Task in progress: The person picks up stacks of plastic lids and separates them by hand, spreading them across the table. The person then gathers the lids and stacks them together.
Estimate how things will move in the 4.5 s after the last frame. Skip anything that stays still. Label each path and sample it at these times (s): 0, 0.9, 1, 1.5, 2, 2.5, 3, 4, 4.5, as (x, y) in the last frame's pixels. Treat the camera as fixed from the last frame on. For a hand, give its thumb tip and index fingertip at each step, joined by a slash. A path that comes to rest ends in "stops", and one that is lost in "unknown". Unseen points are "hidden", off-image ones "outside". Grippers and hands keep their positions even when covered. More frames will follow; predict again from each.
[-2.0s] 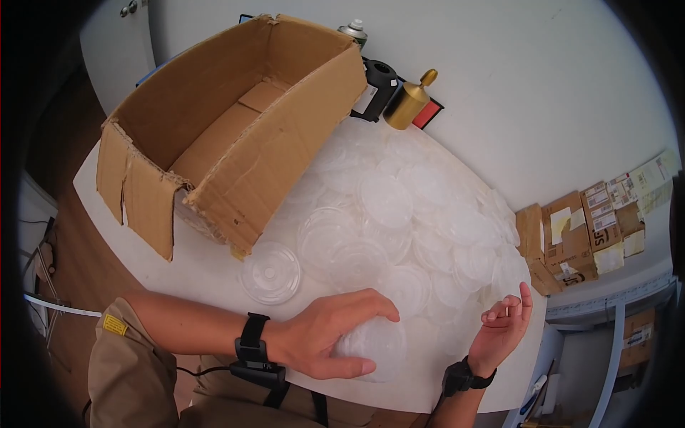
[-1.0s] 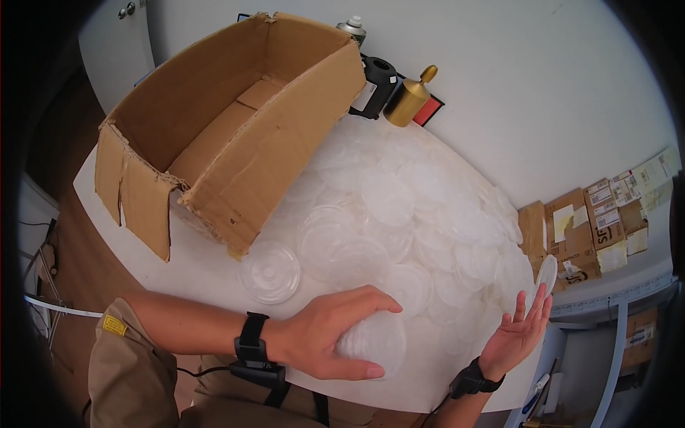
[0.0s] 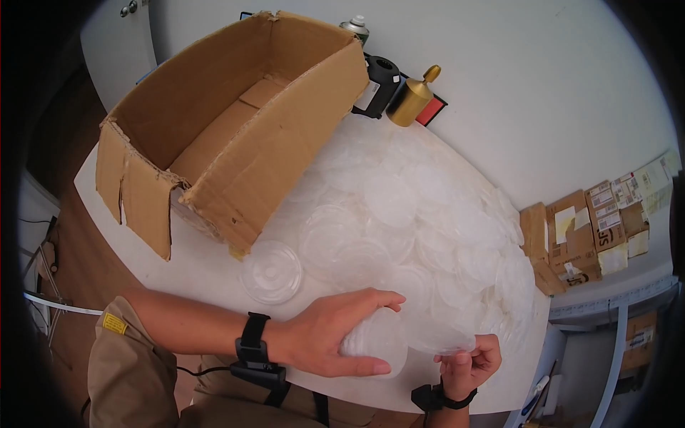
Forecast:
clear plastic lid: hidden hidden hidden (386, 342) (384, 342) (377, 340) (377, 342) (526, 289) hidden
left hand: (381, 368)/(402, 301) (370, 372)/(392, 324) (372, 373)/(391, 325) (373, 359)/(395, 309) (363, 347)/(396, 306) (352, 348)/(395, 308) (353, 352)/(397, 307) (357, 350)/(396, 311) (361, 350)/(392, 317)
right hand: (454, 352)/(459, 345) (480, 338)/(485, 314) (411, 373)/(425, 352) (389, 370)/(401, 366) (391, 369)/(401, 366) (380, 373)/(389, 369) (385, 374)/(396, 367) (540, 314)/(532, 318) (455, 340)/(469, 317)

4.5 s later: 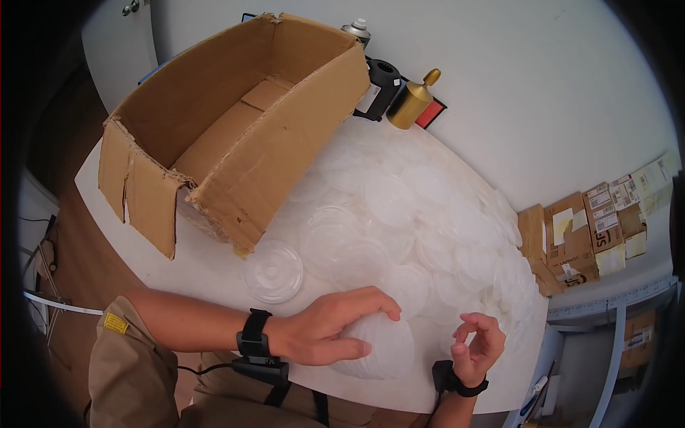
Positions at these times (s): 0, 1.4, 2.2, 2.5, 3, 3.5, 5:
clear plastic lid: hidden hidden (406, 338) (506, 289) (516, 287) stops
left hand: (362, 348)/(393, 316) (373, 363)/(392, 322) (382, 362)/(398, 310) (378, 363)/(400, 309) (379, 372)/(398, 317) (380, 366)/(397, 311) (366, 355)/(399, 307)
right hand: (454, 339)/(468, 317) (529, 305)/(539, 291) (412, 360)/(421, 353) (510, 325)/(515, 312) (536, 305)/(546, 290) (387, 371)/(399, 366) (389, 371)/(397, 367)

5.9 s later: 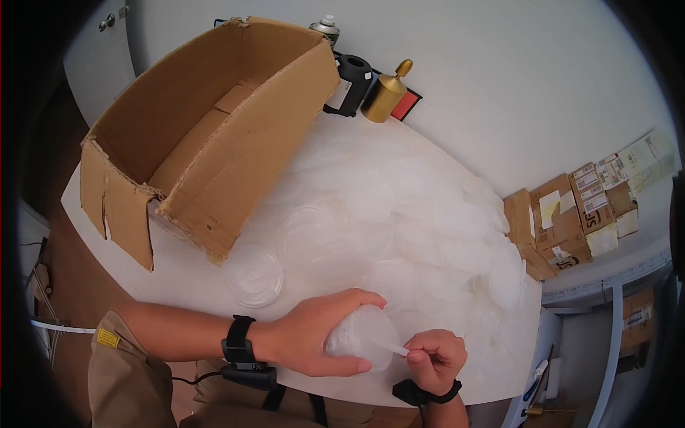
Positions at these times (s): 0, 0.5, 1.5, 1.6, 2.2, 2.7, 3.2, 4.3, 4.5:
clear plastic lid: (381, 335) (532, 253) (499, 278) (499, 278) hidden hidden hidden hidden hidden
left hand: (361, 367)/(383, 305) (358, 368)/(384, 311) (362, 363)/(375, 310) (362, 363)/(376, 310) (359, 354)/(377, 308) (350, 354)/(377, 308) (336, 354)/(378, 312) (344, 353)/(378, 312) (351, 355)/(379, 311)
right hand: (408, 346)/(410, 348) (521, 303)/(522, 280) (380, 367)/(385, 363) (380, 367)/(386, 363) (384, 367)/(389, 363) (379, 369)/(384, 365) (363, 377)/(373, 369) stops

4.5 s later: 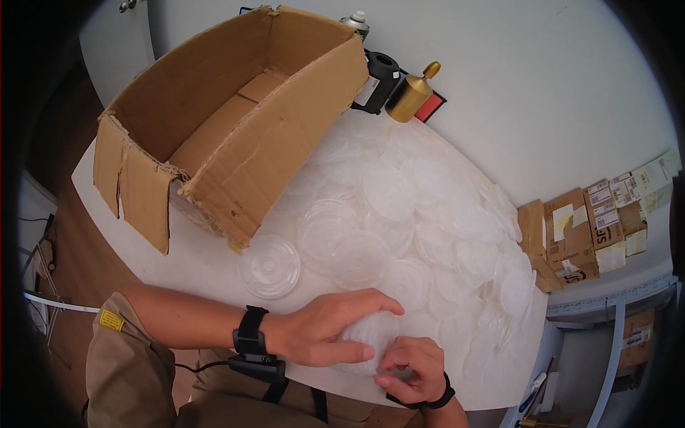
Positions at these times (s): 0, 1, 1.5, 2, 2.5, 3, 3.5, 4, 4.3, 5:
clear plastic lid: (376, 341) (433, 324) (563, 279) (515, 292) hidden hidden hidden hidden hidden hidden
clear plastic lid: hidden hidden hidden hidden hidden hidden hidden (383, 338) (387, 336) (483, 287)
left hand: (366, 353)/(397, 311) (376, 354)/(401, 310) (371, 352)/(397, 314) (376, 357)/(398, 315) (378, 359)/(398, 315) (376, 359)/(398, 314) (379, 359)/(398, 313) (377, 355)/(398, 308) (375, 356)/(398, 308) (374, 360)/(402, 305)
right hand: (371, 378)/(385, 367) (453, 338)/(456, 338) (543, 302)/(552, 289) (432, 339)/(439, 322) (396, 355)/(406, 344) (401, 332)/(414, 313) (414, 333)/(436, 309) (393, 365)/(401, 361) (402, 360)/(408, 359) (494, 319)/(485, 321)

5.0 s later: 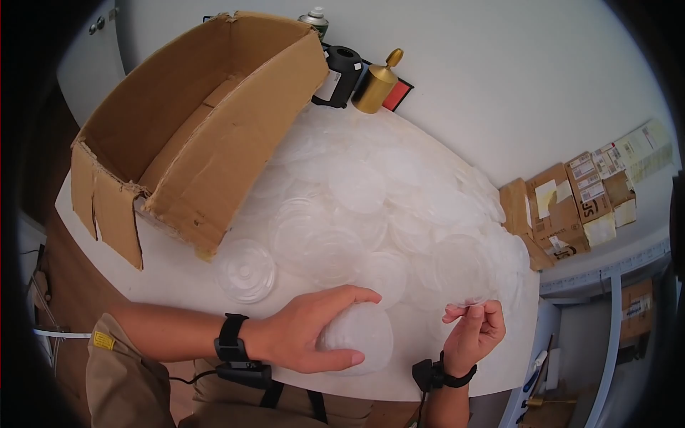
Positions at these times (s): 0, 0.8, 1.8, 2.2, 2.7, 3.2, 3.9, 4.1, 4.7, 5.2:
clear plastic lid: (463, 272) (517, 239) hidden hidden hidden hidden hidden hidden hidden hidden
clear plastic lid: hidden hidden (367, 336) (368, 340) (388, 335) (532, 243) hidden hidden hidden hidden
clear plastic lid: hidden hidden hidden hidden hidden hidden (370, 332) (374, 333) (435, 309) (498, 261)
left hand: (354, 356)/(377, 298) (361, 360)/(377, 307) (359, 363)/(380, 294) (360, 370)/(385, 295) (362, 365)/(380, 297) (366, 362)/(380, 303) (357, 357)/(384, 293) (359, 358)/(388, 293) (359, 358)/(376, 319) (358, 372)/(377, 315)
right hand: (478, 304)/(469, 307) (500, 282)/(517, 261) (390, 320)/(397, 303) (393, 321)/(395, 314) (420, 329)/(424, 321) (531, 291)/(534, 263) (391, 323)/(395, 300) (395, 321)/(398, 307) (463, 312)/(466, 290) (534, 290)/(534, 267)

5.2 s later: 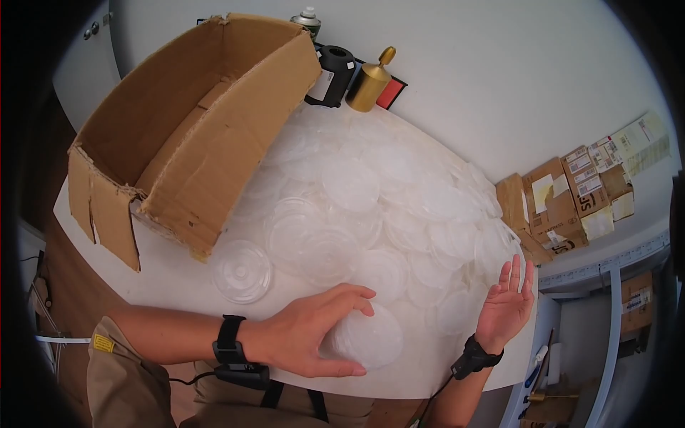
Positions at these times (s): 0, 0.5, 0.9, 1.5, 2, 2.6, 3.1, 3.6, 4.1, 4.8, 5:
stack of clear plastic lids: (364, 335) (361, 330) (350, 323) (353, 326) (352, 328) (354, 330) (350, 324) (351, 327) (353, 331) (348, 325) (352, 325)
clear plastic lid: hidden (368, 328) (358, 321) (372, 325) (435, 279) (516, 261) hidden hidden hidden hidden hidden
clear plastic lid: hidden hidden hidden hidden hidden hidden (356, 322) (400, 319) (535, 254) hidden hidden
left hand: (355, 370)/(373, 312) (347, 364)/(372, 291) (344, 349)/(365, 275) (358, 362)/(368, 289) (358, 361)/(370, 289) (360, 362)/(368, 293) (360, 360)/(367, 288) (361, 362)/(368, 288) (357, 365)/(371, 294) (354, 354)/(366, 293) (359, 355)/(366, 290)
right hand: (532, 285)/(532, 262) (397, 324)/(395, 304) (379, 347)/(381, 335) (394, 350)/(398, 346) (450, 313)/(453, 284) (513, 282)/(522, 261) (373, 357)/(378, 349) (432, 320)/(428, 302) (536, 277)/(545, 262) (368, 358)/(371, 350) (379, 350)/(382, 344)

